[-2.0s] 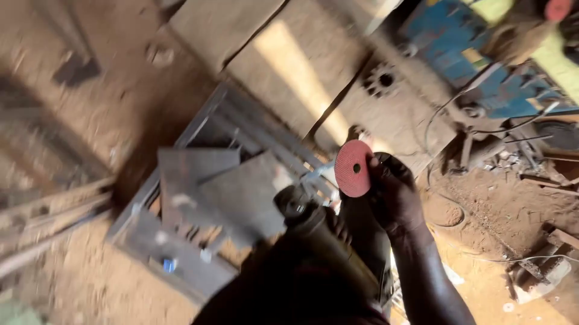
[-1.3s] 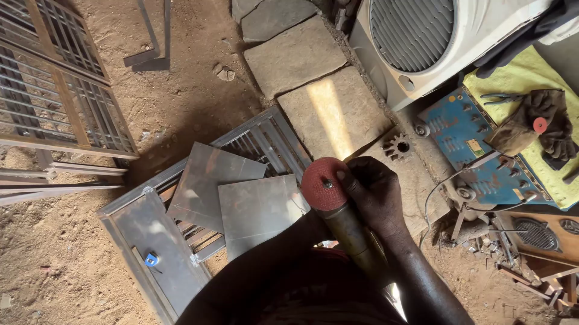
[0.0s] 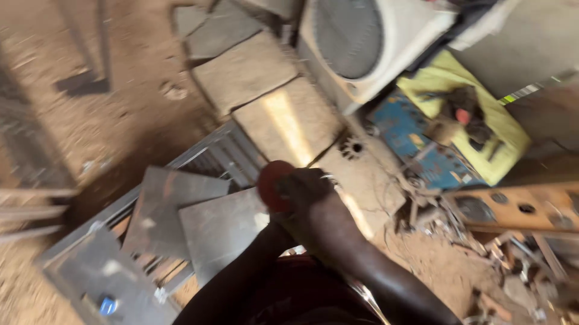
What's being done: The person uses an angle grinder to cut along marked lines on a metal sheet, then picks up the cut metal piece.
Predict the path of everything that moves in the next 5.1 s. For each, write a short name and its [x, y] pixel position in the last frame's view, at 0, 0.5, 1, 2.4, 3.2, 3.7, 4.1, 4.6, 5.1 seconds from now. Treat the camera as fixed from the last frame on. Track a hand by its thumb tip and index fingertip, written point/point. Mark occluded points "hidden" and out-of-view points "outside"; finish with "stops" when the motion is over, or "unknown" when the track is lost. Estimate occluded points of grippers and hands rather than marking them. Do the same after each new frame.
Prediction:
yellow angle grinder: [312, 242] [289, 228] [322, 233] [322, 239] [282, 186] [294, 162] [287, 247] [314, 290] [326, 293]
red cutting disc: [278, 187] [278, 183] [296, 185] [331, 202] [267, 148] [268, 119] [295, 194] [329, 242] [330, 254]
left hand: [305, 191]/[318, 187] [306, 191]/[320, 186] [297, 187]/[314, 183] [282, 196]/[317, 193] [251, 197]/[292, 176] [309, 219]/[298, 186] [272, 317]/[272, 259] outside/[303, 321] outside/[314, 320]
right hand: [281, 217]/[285, 189] [275, 202]/[282, 181] [323, 192]/[310, 180] [324, 240]/[315, 198] [302, 231]/[310, 178] [298, 190]/[288, 179] [269, 275]/[288, 243] [286, 314]/[304, 283] [315, 319]/[323, 298]

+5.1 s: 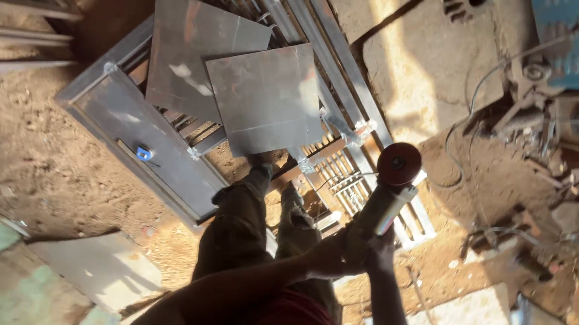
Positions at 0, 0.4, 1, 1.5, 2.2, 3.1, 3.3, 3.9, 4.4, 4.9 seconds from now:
yellow angle grinder: [382, 209] [342, 165] [326, 155] [323, 154] [323, 151] [321, 148] [320, 146] [320, 143] [319, 138] [317, 133]
red cutting disc: [399, 164] [328, 144] [312, 137] [310, 137] [310, 134] [308, 129] [307, 128] [307, 124] [306, 119] [304, 115]
left hand: [365, 277]/[359, 232] [298, 172]/[294, 153] [262, 130]/[250, 98] stops
right hand: [363, 236]/[375, 211] [336, 188]/[350, 159] [323, 170]/[332, 145] [319, 170]/[330, 145] [319, 166]/[330, 143] [317, 162]/[328, 138] [316, 160]/[326, 137] [316, 157]/[326, 133] [314, 152]/[325, 129] [313, 147]/[323, 124]

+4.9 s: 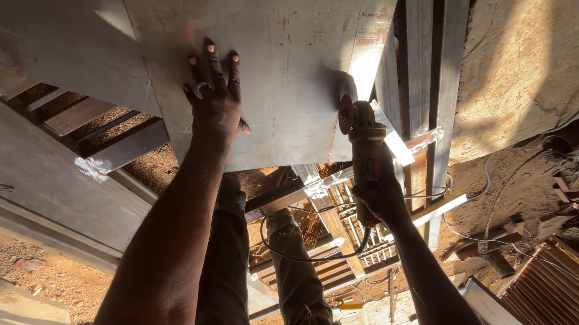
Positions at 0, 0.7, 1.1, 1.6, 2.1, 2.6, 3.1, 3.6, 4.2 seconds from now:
yellow angle grinder: [367, 159] [372, 148] [373, 138] [375, 132] [377, 125] [381, 115] [385, 104] [404, 122] [377, 148]
red cutting disc: [346, 114] [349, 100] [351, 91] [354, 82] [357, 73] [359, 62] [364, 47] [395, 64] [351, 101]
square grey metal sheet: [263, 72] [263, 72] [263, 72] [263, 72] [263, 72] [263, 72] [263, 72] [263, 72] [245, 81]
left hand: [253, 127]/[234, 53] [253, 130]/[234, 53] [252, 131]/[234, 53] [250, 130]/[234, 54] [250, 132]/[234, 55] [251, 131]/[234, 55] [250, 130]/[234, 55] [252, 134]/[232, 59] [244, 116]/[196, 36]
right hand: [357, 190]/[382, 141] [358, 179]/[382, 131] [360, 172]/[384, 122] [360, 166]/[387, 116] [361, 161]/[390, 111] [363, 152]/[393, 98] [367, 141]/[401, 83] [378, 163]/[420, 113] [364, 183]/[389, 132]

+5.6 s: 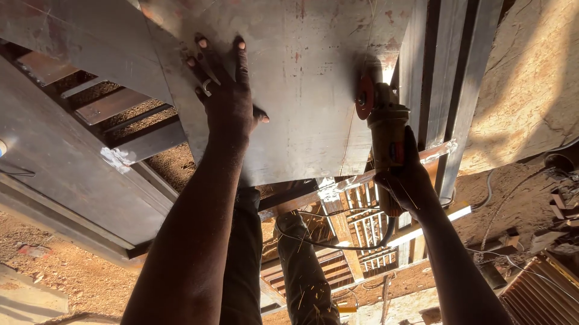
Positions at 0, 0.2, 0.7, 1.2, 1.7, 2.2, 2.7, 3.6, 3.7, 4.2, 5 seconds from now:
yellow angle grinder: [388, 144] [387, 148] [384, 159] [380, 174] [377, 226] [399, 132] [394, 122] [397, 114] [396, 112] [399, 108] [404, 89]
red cutting disc: [365, 97] [362, 102] [359, 116] [355, 132] [349, 186] [375, 82] [370, 71] [371, 64] [370, 61] [375, 56] [379, 32]
right hand: [377, 179]/[410, 127] [376, 182]/[407, 130] [375, 192]/[396, 143] [371, 205]/[396, 156] [371, 252]/[391, 206] [386, 174]/[419, 116] [382, 161]/[416, 104] [382, 153]/[419, 93] [384, 152]/[418, 92] [384, 149]/[418, 85] [392, 132]/[423, 65]

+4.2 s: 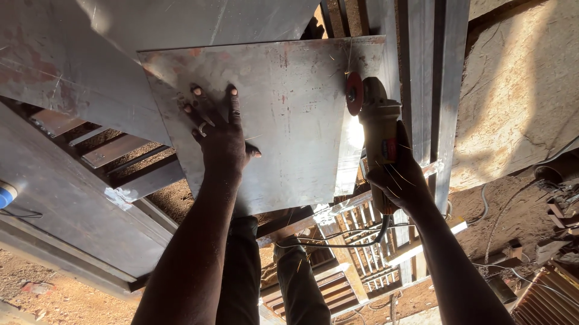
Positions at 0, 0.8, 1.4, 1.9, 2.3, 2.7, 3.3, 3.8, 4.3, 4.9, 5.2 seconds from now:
yellow angle grinder: [380, 139] [382, 123] [382, 120] [385, 113] [387, 106] [388, 102] [401, 128] [386, 126] [386, 131] [382, 232] [378, 261]
red cutting disc: [354, 94] [356, 74] [355, 73] [357, 63] [359, 55] [360, 50] [378, 71] [357, 77] [352, 87] [364, 184] [367, 213]
square grey metal sheet: [261, 122] [261, 122] [261, 122] [261, 122] [261, 122] [261, 122] [261, 122] [261, 122] [261, 122] [271, 118] [289, 125]
left hand: [263, 153]/[230, 85] [263, 152]/[230, 84] [264, 152]/[230, 85] [263, 152]/[230, 85] [264, 153]/[231, 85] [264, 152]/[229, 84] [263, 154]/[230, 86] [263, 153]/[230, 84] [262, 153]/[228, 84] [257, 138]/[226, 81] [258, 76]/[242, 43]
right hand: [368, 177]/[396, 118] [375, 162]/[397, 101] [372, 161]/[399, 99] [376, 155]/[406, 94] [376, 145]/[410, 85] [377, 145]/[411, 83] [386, 170]/[424, 107] [376, 167]/[407, 104] [379, 169]/[398, 104] [373, 260]/[395, 220] [368, 284]/[390, 248]

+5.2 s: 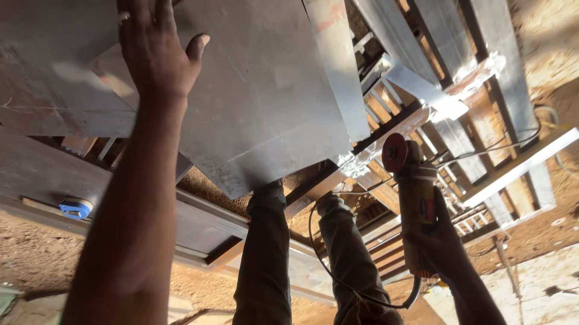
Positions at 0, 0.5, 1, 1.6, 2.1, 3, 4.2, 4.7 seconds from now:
yellow angle grinder: [417, 206] [419, 211] [430, 210] [401, 187] [393, 173] [383, 146] [376, 137] [371, 129]
red cutting disc: [394, 153] [401, 159] [410, 149] [362, 141] [354, 128] [340, 111] [334, 103] [329, 95]
square grey metal sheet: [240, 81] [252, 82] [172, 53] [229, 69] [224, 58] [249, 72] [247, 63] [247, 63]
left hand: [200, 39]/[162, 11] [215, 26]/[194, 26] outside/[25, 51] [171, 96]/[106, 98] [150, 65]/[104, 83] [195, 76]/[145, 72] [274, 122]/[227, 52] [276, 119]/[227, 52]
right hand: [407, 235]/[434, 188] [408, 242]/[437, 200] [416, 242]/[447, 190] [398, 228]/[422, 168] [388, 215]/[401, 151] [384, 184]/[395, 120] [377, 174]/[392, 110] [371, 166]/[385, 104]

